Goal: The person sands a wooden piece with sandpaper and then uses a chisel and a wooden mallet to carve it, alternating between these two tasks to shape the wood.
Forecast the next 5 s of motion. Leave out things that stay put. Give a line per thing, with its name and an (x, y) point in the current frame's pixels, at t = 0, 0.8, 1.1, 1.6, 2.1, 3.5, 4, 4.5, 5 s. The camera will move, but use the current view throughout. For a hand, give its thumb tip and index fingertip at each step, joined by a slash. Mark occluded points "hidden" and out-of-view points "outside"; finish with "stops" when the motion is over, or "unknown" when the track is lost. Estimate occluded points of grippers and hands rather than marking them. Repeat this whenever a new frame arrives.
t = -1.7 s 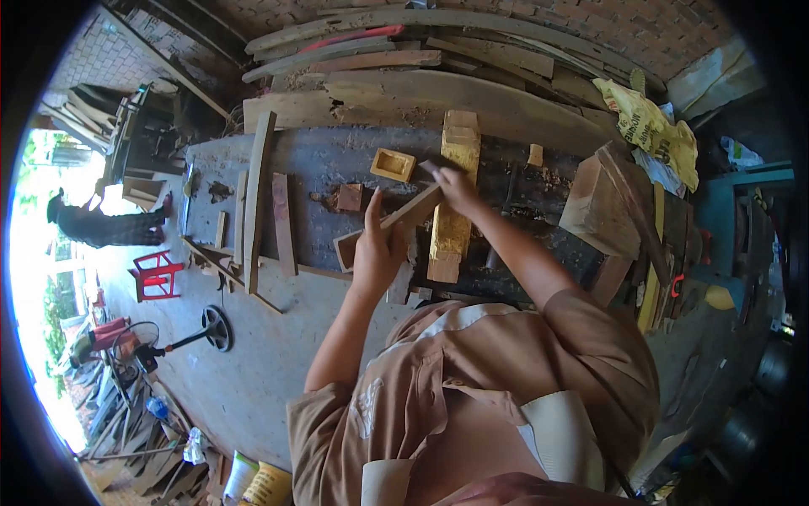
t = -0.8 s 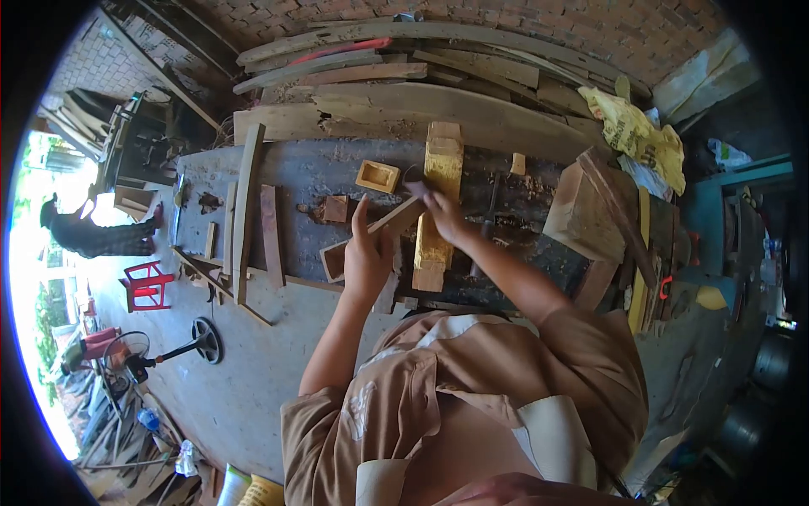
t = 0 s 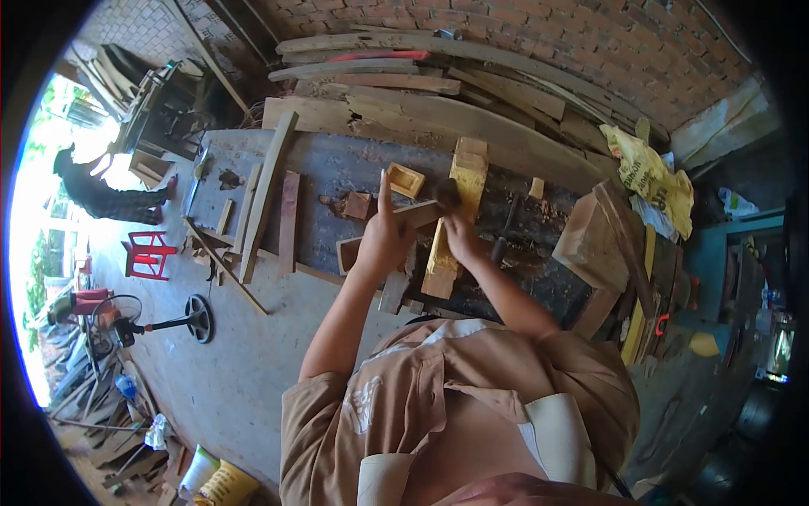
long thin wooden strip: (412, 216) (405, 209) (404, 205) (414, 202) (423, 206) (410, 219) (420, 219) (435, 222) (432, 222)
purple sandpaper sheet: (447, 196) (438, 183) (422, 178) (444, 190) (445, 186) (435, 200) (446, 204) (459, 210) (462, 208)
left hand: (405, 225)/(379, 176) (407, 221)/(374, 159) (409, 214)/(374, 154) (420, 220)/(390, 155) (425, 211)/(410, 150) (420, 229)/(406, 216) (416, 236)/(409, 224) (429, 238)/(419, 232) (424, 239)/(416, 231)
right hand: (443, 220)/(443, 198) (443, 196)/(433, 189) (429, 198)/(420, 187) (444, 190)/(436, 191) (448, 191)/(445, 201) (447, 213)/(444, 209) (455, 217)/(455, 216) (466, 217)/(469, 221) (466, 215)/(471, 223)

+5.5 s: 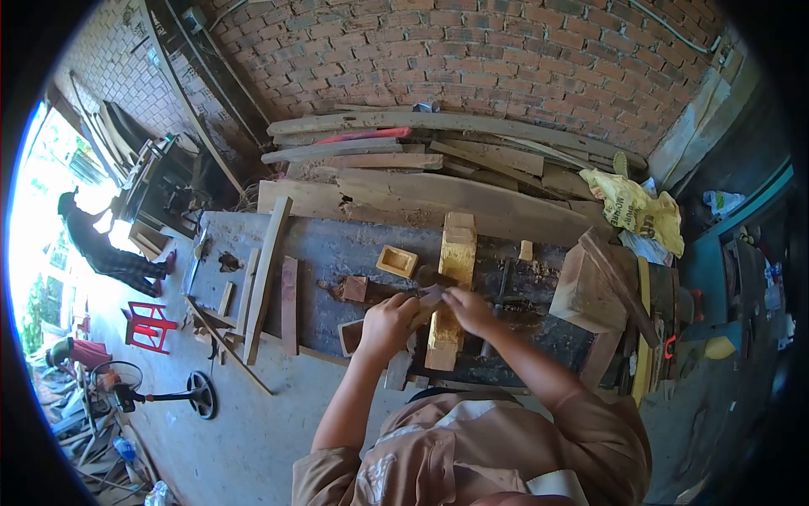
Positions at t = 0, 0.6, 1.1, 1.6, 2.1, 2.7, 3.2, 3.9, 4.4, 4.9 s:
long thin wooden strip: (422, 309) (423, 306) (336, 288) (280, 307) stops
purple sandpaper sheet: (434, 290) (496, 302) (502, 317) (498, 314) (501, 317) (553, 349) (649, 376) (644, 361) hidden hidden
chisel with a dark wooden handle: (498, 307) (498, 307) (498, 307) (498, 307) (498, 307) (498, 307) (498, 307) (498, 307) (498, 307) (492, 324)
left hand: (422, 322)/(412, 312) (406, 329)/(400, 311) (291, 330)/(301, 324) (271, 343)/(280, 337) (279, 348)/(295, 351) (301, 351)/(294, 366) (384, 380)/(362, 384) (398, 396)/(371, 384) (405, 391)/(376, 383) (410, 383)/(383, 373)
right hand: (445, 297)/(445, 295) (497, 297)/(498, 306) (513, 313)/(509, 320) (504, 309)/(503, 314) (509, 311)/(510, 318) (560, 347)/(556, 351) (658, 372)/(650, 375) (649, 354)/(653, 351) (553, 377)/(562, 360) (482, 331)/(504, 313)

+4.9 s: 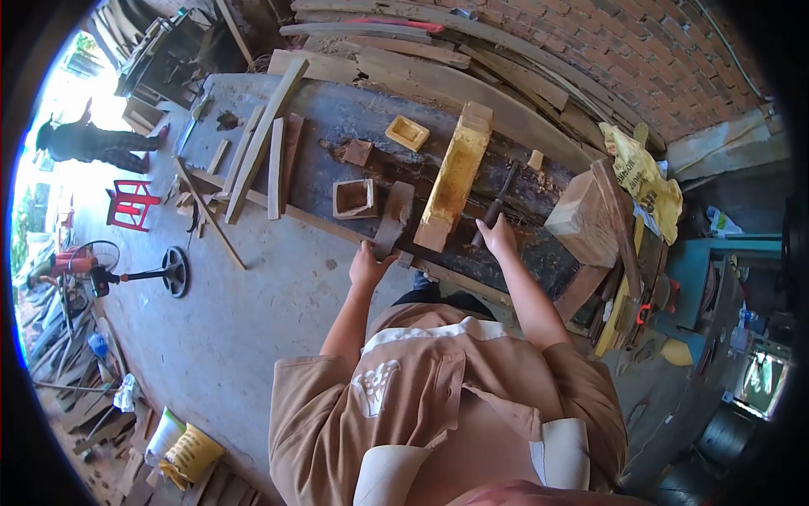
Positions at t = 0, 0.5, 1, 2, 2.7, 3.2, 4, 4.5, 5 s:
wooden block with a carved mortise: (393, 219) (396, 204) (509, 263) (509, 255) (508, 256) (509, 257) hidden hidden hidden
chisel with a dark wooden handle: (496, 207) (519, 219) (555, 284) (567, 293) (578, 272) (577, 270) (572, 246) (564, 252) (561, 272)
left hand: (395, 257)/(369, 242) (395, 239)/(387, 231) (476, 276)/(488, 249) (476, 257)/(483, 239) (474, 257)/(481, 237) (476, 258)/(482, 239) (564, 279)/(572, 263) (568, 288)/(577, 275) (564, 290)/(564, 281)
right hand: (478, 221)/(503, 211) (520, 233)/(512, 227) (549, 314)/(556, 303) (574, 313)/(584, 310) (577, 278)/(593, 270) (574, 278)/(589, 268) (562, 256)/(574, 238) (556, 261)/(576, 242) (621, 223)/(645, 219)

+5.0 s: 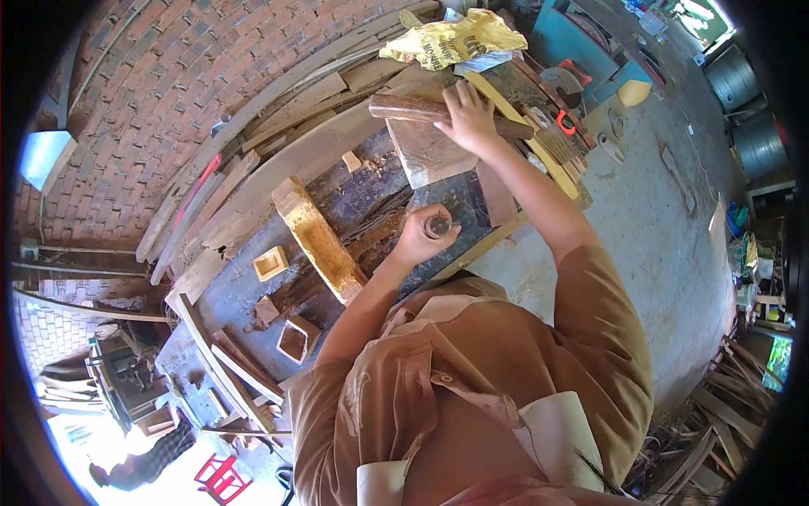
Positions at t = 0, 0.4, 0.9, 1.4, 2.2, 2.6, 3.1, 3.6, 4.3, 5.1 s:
chisel with a dark wooden handle: (436, 226) (404, 205) (386, 205) (388, 219) (397, 227) (404, 224) (412, 225) (423, 212) (435, 201) (450, 201)
club-shaped wooden mallet: (450, 115) (445, 120) (477, 146) (477, 145) (476, 144) (475, 143) (475, 143) (483, 156) (534, 160) (523, 175)
left hand: (457, 231)/(447, 228) (428, 210)/(420, 209) (408, 197)/(402, 199) (415, 219)/(412, 215) (425, 227)/(420, 225) (427, 224)/(423, 223) (436, 226)/(432, 224) (441, 216)/(436, 216) (454, 210)/(446, 207) (463, 215)/(459, 207)
right hand: (439, 118)/(449, 87) (460, 139)/(471, 123) (493, 176)/(508, 162) (494, 179)/(507, 162) (495, 177)/(506, 160) (496, 174)/(505, 159) (494, 175)/(504, 157) (490, 188)/(502, 174) (522, 221)/(531, 192) (524, 231)/(533, 203)

